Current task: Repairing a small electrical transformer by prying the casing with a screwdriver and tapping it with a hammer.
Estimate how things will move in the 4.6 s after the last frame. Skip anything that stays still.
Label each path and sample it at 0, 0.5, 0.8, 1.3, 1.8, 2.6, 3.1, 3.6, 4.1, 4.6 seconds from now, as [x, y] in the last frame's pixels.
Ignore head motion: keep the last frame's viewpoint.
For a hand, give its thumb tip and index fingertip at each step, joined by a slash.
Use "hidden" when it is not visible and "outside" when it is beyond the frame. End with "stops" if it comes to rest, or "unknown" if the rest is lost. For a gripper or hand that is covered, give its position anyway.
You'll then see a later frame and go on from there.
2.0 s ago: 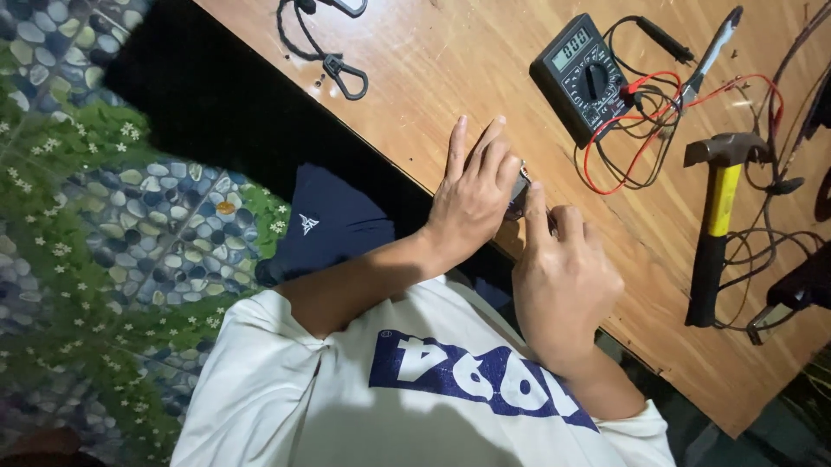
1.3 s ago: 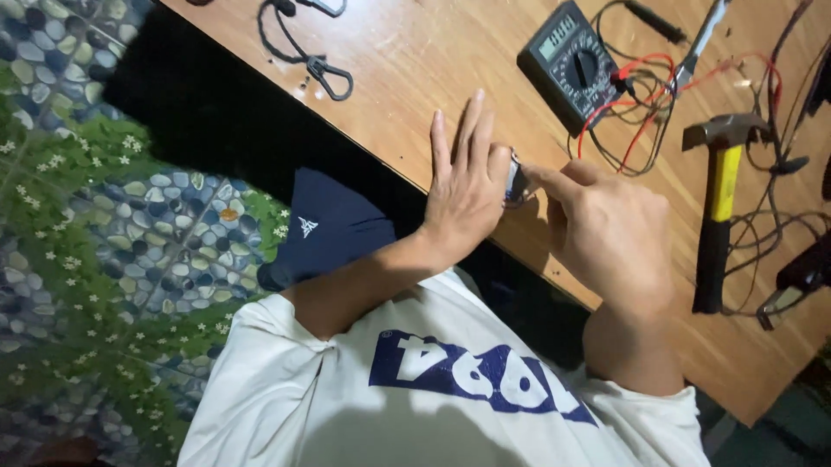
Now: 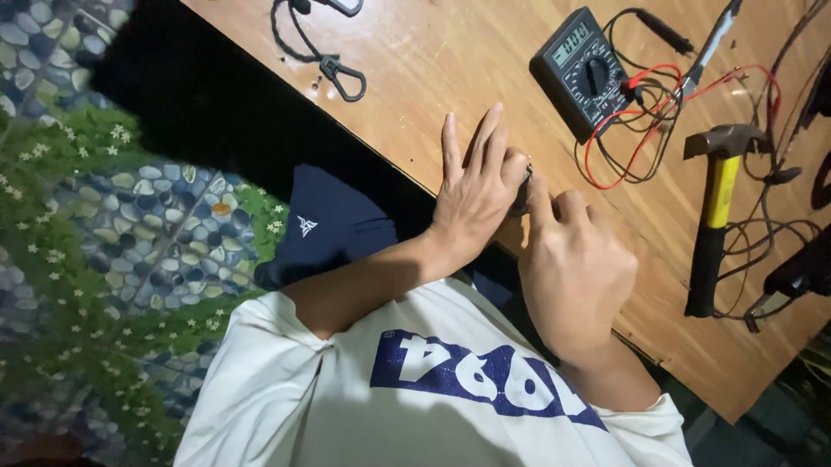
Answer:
small transformer with red coil: [522, 189] [519, 190] [527, 188] [526, 184] [523, 184] [517, 183] [512, 183] [518, 183] [510, 177] [509, 176]
small clear-handled screwdriver: [547, 177] [553, 184] [556, 188] [562, 193] [561, 190] [556, 183] [555, 179] [562, 190] [583, 189] [544, 181]
thin gray metal strip: hidden hidden hidden hidden hidden hidden hidden hidden [558, 162] [582, 141]
left hand: [514, 166]/[510, 159] [520, 151]/[504, 160] [522, 158]/[512, 153] [505, 158]/[509, 154] [501, 159]/[512, 153] [497, 161]/[509, 150] [510, 191]/[511, 134] [525, 182]/[510, 140] [530, 173]/[502, 134] [511, 186]/[505, 131]
right hand: [547, 215]/[543, 172] [541, 221]/[529, 182] [572, 207]/[559, 182] [536, 193]/[539, 190] [533, 193]/[536, 188] [526, 182]/[532, 183] [530, 177]/[535, 180] [533, 189]/[536, 187] [564, 183]/[565, 181] [518, 189]/[526, 171]

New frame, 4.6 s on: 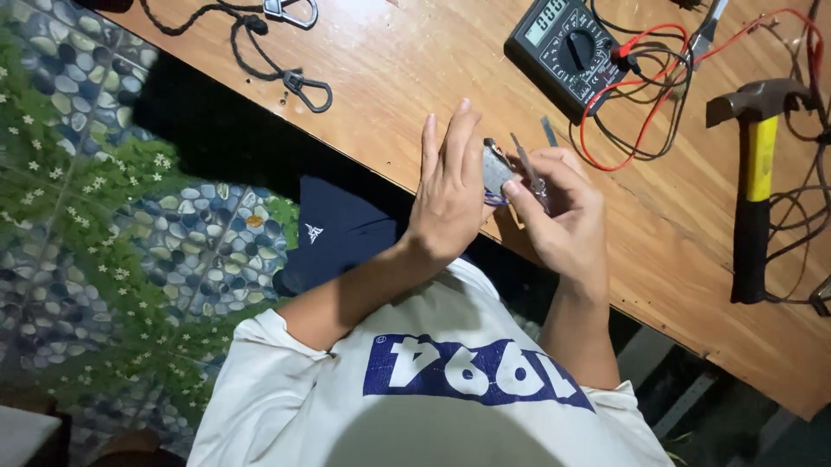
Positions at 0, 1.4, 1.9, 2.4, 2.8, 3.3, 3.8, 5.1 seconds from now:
small clear-handled screwdriver: [531, 175] [530, 204] [523, 208] [519, 174] [525, 162] [539, 144] [513, 159] [479, 168]
left hand: [505, 180]/[485, 126] [495, 222]/[491, 131] [496, 198]/[481, 151] [502, 197]/[482, 151] [520, 236]/[496, 141] [503, 201]/[480, 101] [475, 204]/[477, 116] [458, 140]/[449, 161]
right hand: [505, 186]/[511, 167] [516, 201]/[512, 194] [506, 207]/[516, 190] [494, 193]/[506, 157] [505, 167]/[500, 143] [538, 163]/[531, 135] [558, 186]/[527, 150] [499, 200]/[510, 156]

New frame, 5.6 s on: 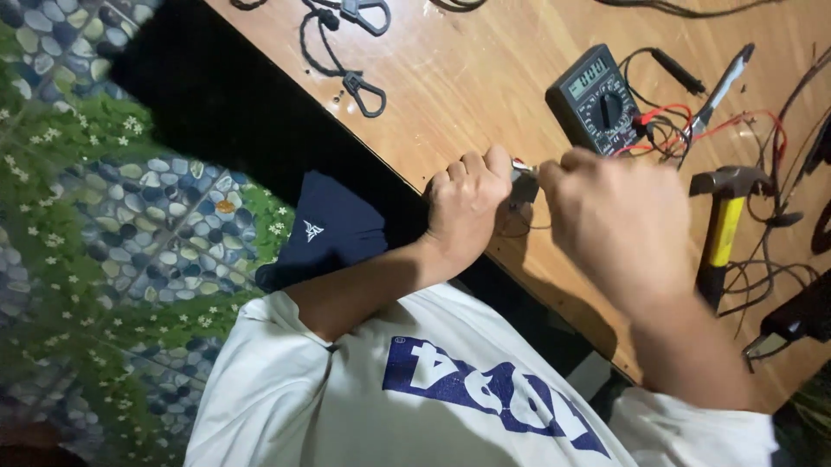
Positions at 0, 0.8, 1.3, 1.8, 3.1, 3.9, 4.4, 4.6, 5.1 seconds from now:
small transformer with red coil: [522, 183] [524, 184] [498, 215] [501, 219] [491, 220] stops
small clear-handled screwdriver: [532, 170] [532, 169] [532, 210] [524, 212] [517, 220] [513, 215] [519, 214] stops
left hand: [477, 157]/[482, 169] [484, 159]/[483, 167] [481, 230]/[496, 187] [508, 236]/[506, 191] [506, 228]/[500, 195] [509, 224]/[499, 194] [522, 242]/[507, 191] [515, 243]/[503, 192] [513, 240]/[508, 189]
right hand: [569, 176]/[572, 186] [568, 195]/[540, 171] [562, 223]/[535, 204] [562, 224]/[536, 203] [557, 244]/[532, 206] [552, 227]/[523, 210] [558, 224]/[532, 214] [548, 220]/[524, 210] [554, 219]/[535, 213]

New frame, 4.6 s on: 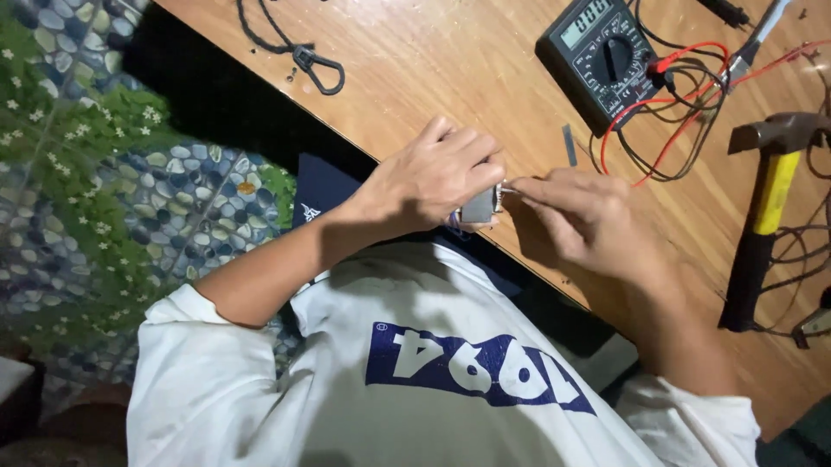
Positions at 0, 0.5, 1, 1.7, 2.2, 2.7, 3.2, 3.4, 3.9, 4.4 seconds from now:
small transformer with red coil: [479, 205] [478, 206] [480, 187] [472, 180] [469, 177] [475, 176] stops
small clear-handled screwdriver: [512, 192] [515, 189] [529, 170] [548, 144] [552, 136] stops
claw hammer with yellow and black handle: [773, 198] [773, 198] [773, 198] [773, 198] [773, 198] [795, 190] [780, 172] [790, 188] [662, 234] [597, 227]
left hand: [503, 225]/[491, 168] [498, 223]/[496, 164] [478, 174]/[470, 126] [432, 223]/[411, 146] [490, 240]/[469, 132] [487, 189]/[486, 137] [494, 185]/[488, 131] [492, 188]/[483, 132] [491, 189]/[486, 143] [481, 182]/[484, 143]
right hand: [539, 199]/[511, 189] [543, 198]/[522, 193] [492, 221]/[475, 196] [553, 161]/[563, 129] [451, 207]/[497, 163] [761, 213]/[811, 194] [763, 172]/[795, 165] [772, 186]/[808, 184] [645, 235]/[663, 221] [572, 219]/[587, 202]

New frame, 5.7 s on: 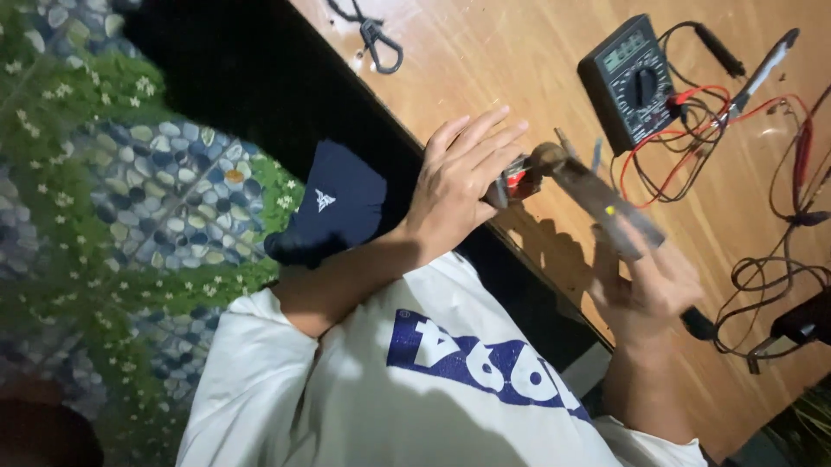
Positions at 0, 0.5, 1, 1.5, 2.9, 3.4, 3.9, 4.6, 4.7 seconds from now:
claw hammer with yellow and black handle: [617, 223] [630, 232] [620, 218] [616, 216] [612, 217] [634, 231] [645, 264] [618, 231] [633, 231]
right hand: [612, 234]/[613, 212] [631, 234]/[640, 215] [625, 235]/[631, 202] [621, 232]/[625, 207] [606, 230]/[621, 218] [620, 239]/[645, 223] [630, 256]/[645, 249] [602, 237]/[615, 226] [618, 233]/[641, 212]

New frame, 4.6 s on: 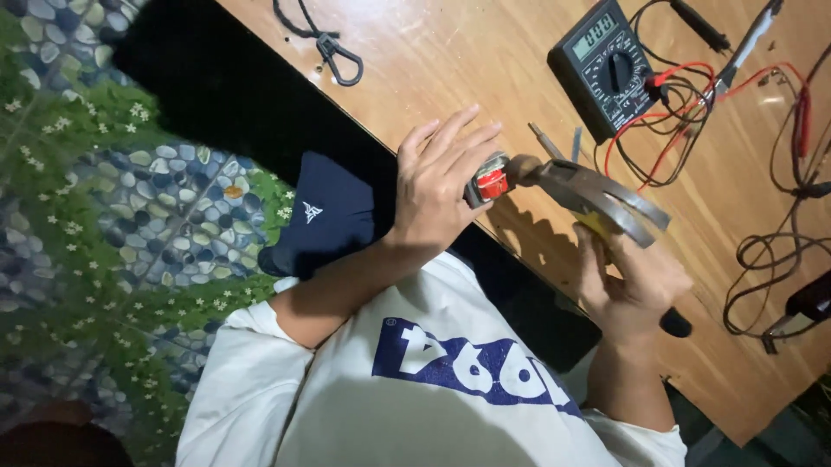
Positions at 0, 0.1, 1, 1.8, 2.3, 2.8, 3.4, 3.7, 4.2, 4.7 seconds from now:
small transformer with red coil: [490, 180] [490, 179] [492, 183] [492, 179] [492, 183] [490, 183] [485, 185] [491, 197] [517, 184] [517, 175]
claw hammer with yellow and black handle: [601, 223] [614, 223] [614, 209] [604, 203] [597, 202] [591, 200] [556, 185] [546, 181] [589, 187] [607, 233]
left hand: [497, 182]/[500, 144] [494, 183]/[499, 146] [496, 178]/[496, 151] [501, 173]/[494, 148] [498, 181]/[495, 146] [495, 176]/[494, 142] [483, 216]/[479, 165] [480, 226]/[475, 178] [529, 207]/[513, 147] [500, 164]/[514, 140]
right hand: [588, 229]/[599, 218] [603, 225]/[623, 202] [607, 210]/[619, 198] [598, 208]/[612, 177] [595, 212]/[604, 195] [588, 211]/[592, 194] [485, 222]/[550, 170] [477, 220]/[539, 155] [556, 206]/[588, 166] [598, 245]/[610, 232]

